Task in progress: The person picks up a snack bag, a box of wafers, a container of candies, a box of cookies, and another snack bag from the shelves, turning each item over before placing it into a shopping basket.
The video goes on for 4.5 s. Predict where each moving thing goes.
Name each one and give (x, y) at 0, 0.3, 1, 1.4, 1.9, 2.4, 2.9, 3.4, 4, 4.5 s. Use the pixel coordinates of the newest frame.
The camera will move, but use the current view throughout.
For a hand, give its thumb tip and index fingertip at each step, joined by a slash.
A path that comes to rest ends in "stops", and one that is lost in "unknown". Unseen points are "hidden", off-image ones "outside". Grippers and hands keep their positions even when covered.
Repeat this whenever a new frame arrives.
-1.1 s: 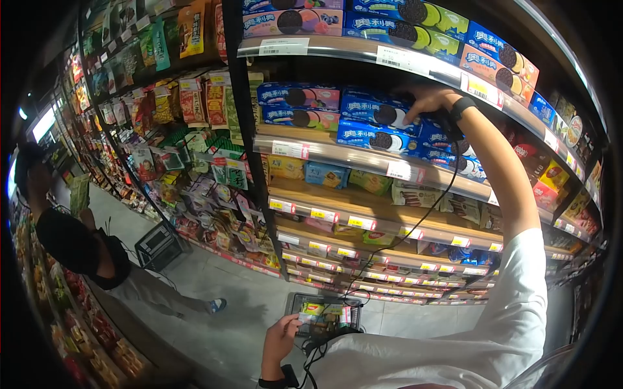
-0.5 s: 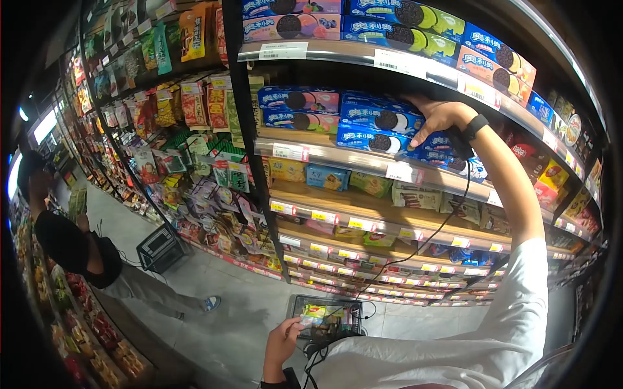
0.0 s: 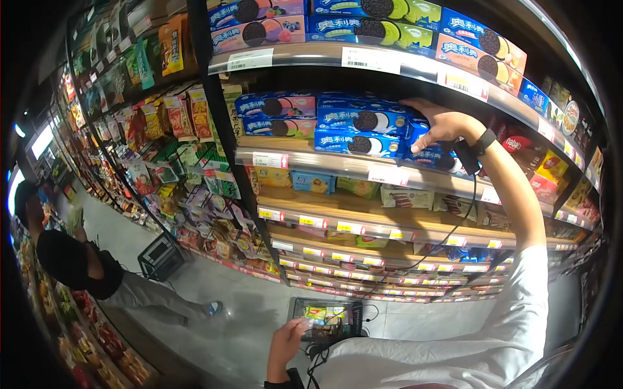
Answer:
blue Oreo cookie box: (430, 134) (432, 129) (431, 134) (435, 134) (437, 133) (444, 138) (428, 149) hidden hidden hidden
left hand: (301, 328)/(303, 321) (302, 326)/(305, 320) (297, 329)/(299, 322) (294, 325)/(297, 320) (301, 321)/(303, 315) (298, 323)/(301, 317) (294, 325)/(296, 318) (281, 351)/(281, 348) (335, 372)/(328, 369) (331, 371)/(325, 371)
right hand: (417, 154)/(403, 102) (421, 148)/(411, 103) (397, 123)/(393, 96) (422, 137)/(425, 129) (428, 139)/(427, 119) (435, 141)/(429, 117) (442, 134)/(443, 116) (346, 315)/(345, 312) (332, 314)/(331, 308) (339, 319)/(340, 310)

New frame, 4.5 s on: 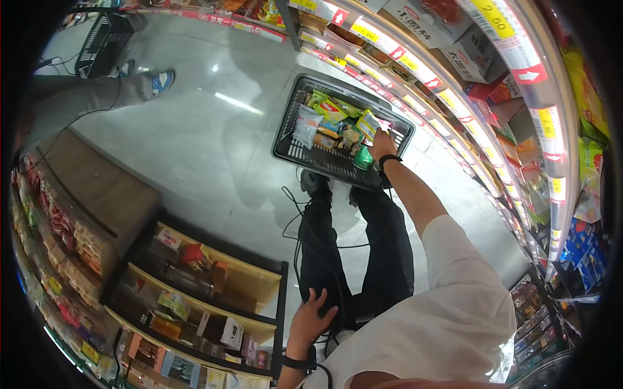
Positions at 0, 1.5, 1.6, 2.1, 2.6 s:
yellow Nabati wafer pack: (368, 124) outside outside outside outside
left hand: (337, 308)/(325, 289) outside outside outside outside
right hand: (370, 148)/(378, 132) outside outside outside outside

